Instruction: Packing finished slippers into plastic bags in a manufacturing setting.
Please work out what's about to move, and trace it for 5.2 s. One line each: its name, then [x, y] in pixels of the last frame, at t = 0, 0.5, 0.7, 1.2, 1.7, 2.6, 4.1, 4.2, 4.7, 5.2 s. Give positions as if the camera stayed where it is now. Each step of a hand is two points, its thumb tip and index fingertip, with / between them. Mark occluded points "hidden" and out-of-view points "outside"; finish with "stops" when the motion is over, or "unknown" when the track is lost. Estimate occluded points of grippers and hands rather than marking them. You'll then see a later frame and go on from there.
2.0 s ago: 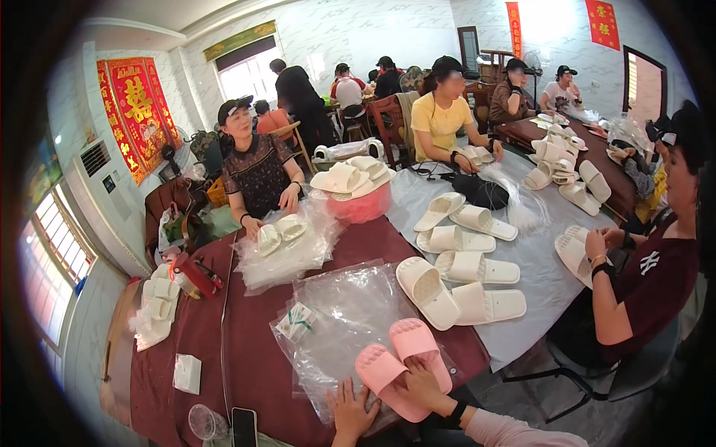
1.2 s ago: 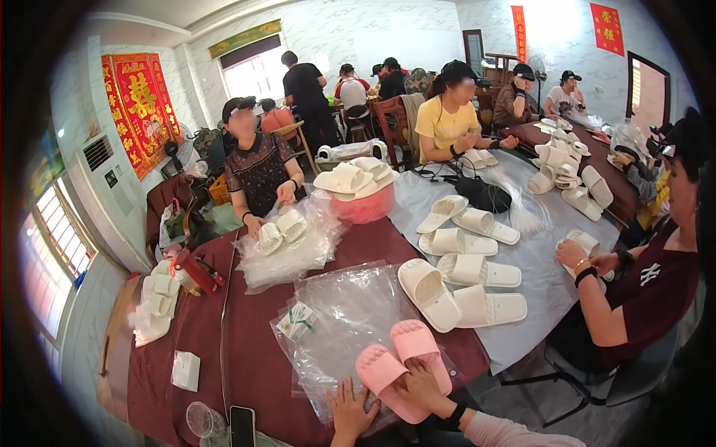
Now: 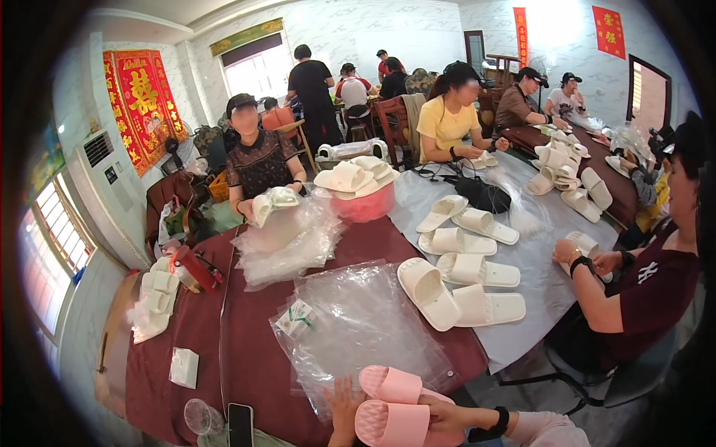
pair of pink slippers: [403, 409] [414, 418] [406, 422] [408, 422] [411, 425] [420, 416] [436, 390] [436, 391] [439, 392] [451, 388]
left hand: [367, 400]/[363, 386] [367, 400]/[365, 394] [366, 397]/[364, 392] [340, 384]/[345, 383] [351, 384]/[349, 381] [381, 417]/[380, 401] [390, 401]/[384, 381] [390, 400]/[384, 380] [401, 403]/[395, 381] [407, 403]/[405, 383]
right hand: [419, 425]/[401, 408] [432, 433]/[411, 418] [429, 440]/[409, 422] [431, 440]/[409, 423] [427, 441]/[390, 428] [435, 433]/[417, 415] [428, 425]/[423, 402] [427, 424]/[422, 401] [419, 425]/[420, 395] [440, 413]/[439, 391]

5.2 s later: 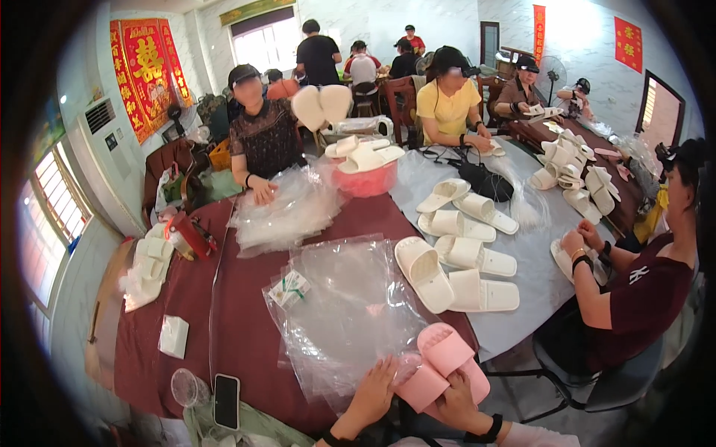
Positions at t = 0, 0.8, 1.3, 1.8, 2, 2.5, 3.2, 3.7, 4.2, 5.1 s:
pair of pink slippers: [440, 371] [429, 403] [439, 372] [416, 357] [403, 344] [384, 333] [370, 332] [372, 328] [374, 327] [373, 322]
clear plastic bag: [352, 315] [358, 317] [364, 313] [381, 321] [387, 323] [373, 321] [362, 321] stops
left hand: [395, 383]/[393, 361] [380, 365]/[381, 345] [394, 385]/[397, 358] [420, 398]/[428, 373] [426, 412]/[440, 390] [349, 362]/[340, 348] [352, 367]/[354, 353] [359, 369]/[357, 353] [359, 367]/[361, 358] [373, 371]/[368, 361]
right hand: [427, 395]/[428, 373] [441, 423]/[428, 404] [438, 391]/[432, 373] [412, 388]/[411, 377] [403, 373]/[405, 363] [373, 350]/[376, 337] [377, 375]/[372, 350] [369, 375]/[368, 351] [402, 367]/[405, 345] [400, 357]/[407, 336]

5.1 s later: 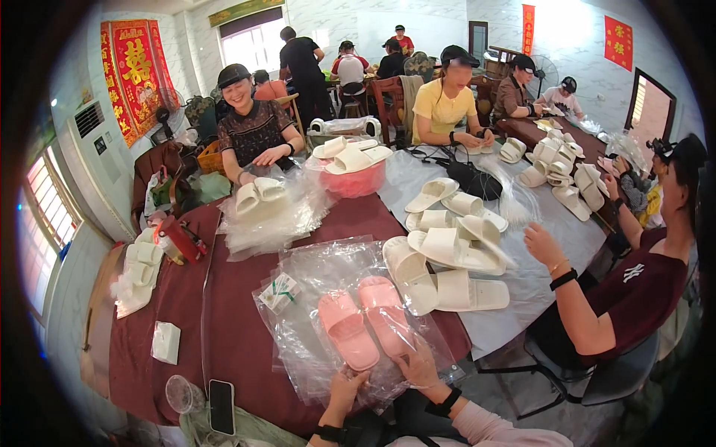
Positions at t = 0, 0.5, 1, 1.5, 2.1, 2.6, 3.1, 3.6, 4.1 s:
right hand: [394, 358]/[401, 337] [393, 361]/[403, 339] [385, 363]/[388, 352] [376, 369]/[379, 356] [379, 368]/[381, 361] [380, 369]/[380, 361] [381, 371]/[378, 359] [382, 375]/[379, 364] [409, 416]/[400, 406]

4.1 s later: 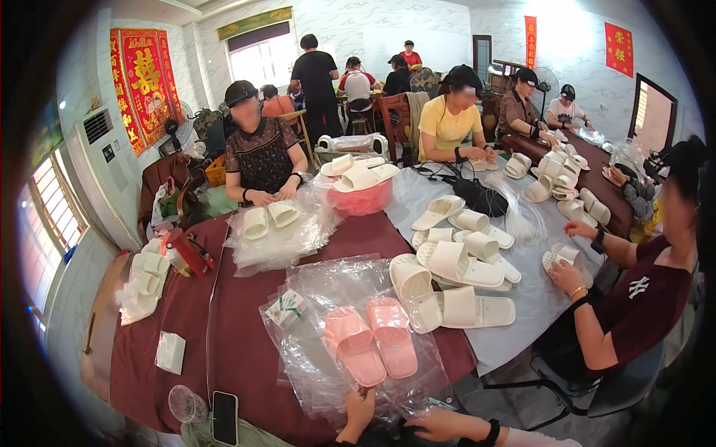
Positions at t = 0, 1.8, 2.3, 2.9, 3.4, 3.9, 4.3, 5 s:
pair of pink slippers: [373, 341] [369, 337] [362, 339] [360, 341] [352, 342] [351, 346] [348, 347] [346, 355]
clear plastic bag: [365, 339] [361, 330] [358, 332] [357, 333] [352, 334] [351, 337] [348, 337] [347, 349]
left hand: [374, 386]/[373, 389] [373, 383]/[372, 382] [365, 384]/[361, 375] [364, 388]/[355, 374] [379, 393]/[365, 375] [375, 398]/[367, 386] [372, 396]/[366, 387] [350, 404]/[350, 391]
right hand: [414, 431]/[406, 421] [371, 402]/[381, 377] [368, 403]/[366, 387] [386, 386]/[390, 382] [369, 393]/[378, 383] [370, 402]/[370, 390] [370, 401]/[371, 393] [372, 407]/[376, 390]

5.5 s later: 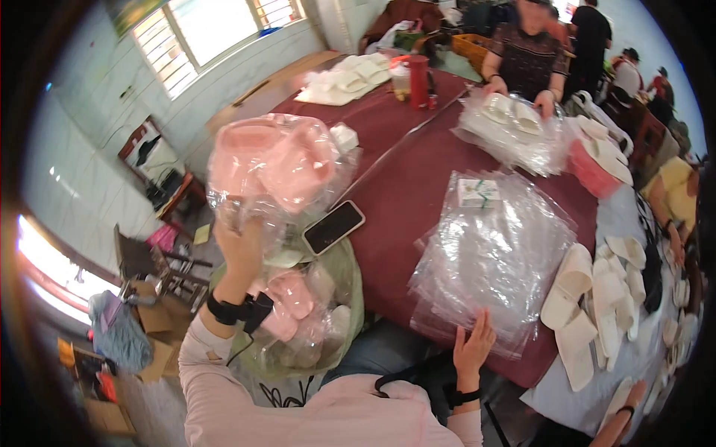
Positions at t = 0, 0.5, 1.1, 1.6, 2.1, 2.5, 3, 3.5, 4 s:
pair of pink slippers: [274, 160] [280, 294] hidden hidden hidden hidden hidden hidden hidden
clear plastic bag: [274, 173] [284, 298] hidden hidden hidden hidden hidden hidden hidden
left hand: [248, 222]/[241, 203] [251, 240]/[252, 228] [238, 253]/[238, 241] [266, 258]/[264, 248] [305, 262]/[306, 251] [408, 289]/[414, 280] [447, 309]/[454, 300] stops
right hand: [457, 327]/[480, 309] [452, 327]/[477, 311] [448, 323]/[472, 308] [448, 324]/[471, 309] [449, 322]/[471, 308] [451, 322]/[472, 309] [451, 322]/[470, 308] [455, 327]/[473, 312] [536, 336]/[557, 335]

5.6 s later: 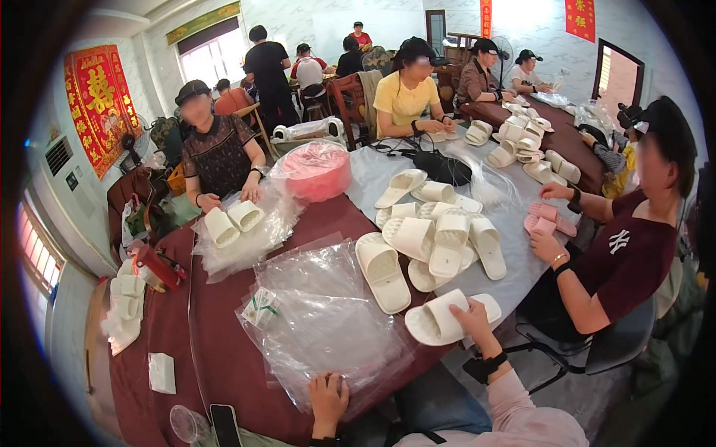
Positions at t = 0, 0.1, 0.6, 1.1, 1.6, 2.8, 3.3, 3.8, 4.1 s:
white slipper: [452, 318] [449, 328] [453, 314] [453, 315] [453, 315] [453, 313] [456, 321] [445, 344] [431, 370]
white slipper: [436, 273] [436, 273] [436, 273] [435, 280] [436, 278] [439, 281] [442, 287] [416, 309] [397, 333]
right hand: [452, 306]/[451, 303] [446, 318]/[446, 314] [438, 299]/[458, 283] [445, 277]/[455, 263] [445, 267]/[452, 255] [439, 294]/[441, 288] [455, 285]/[448, 289] [443, 304]/[433, 303] [428, 330]/[419, 333]

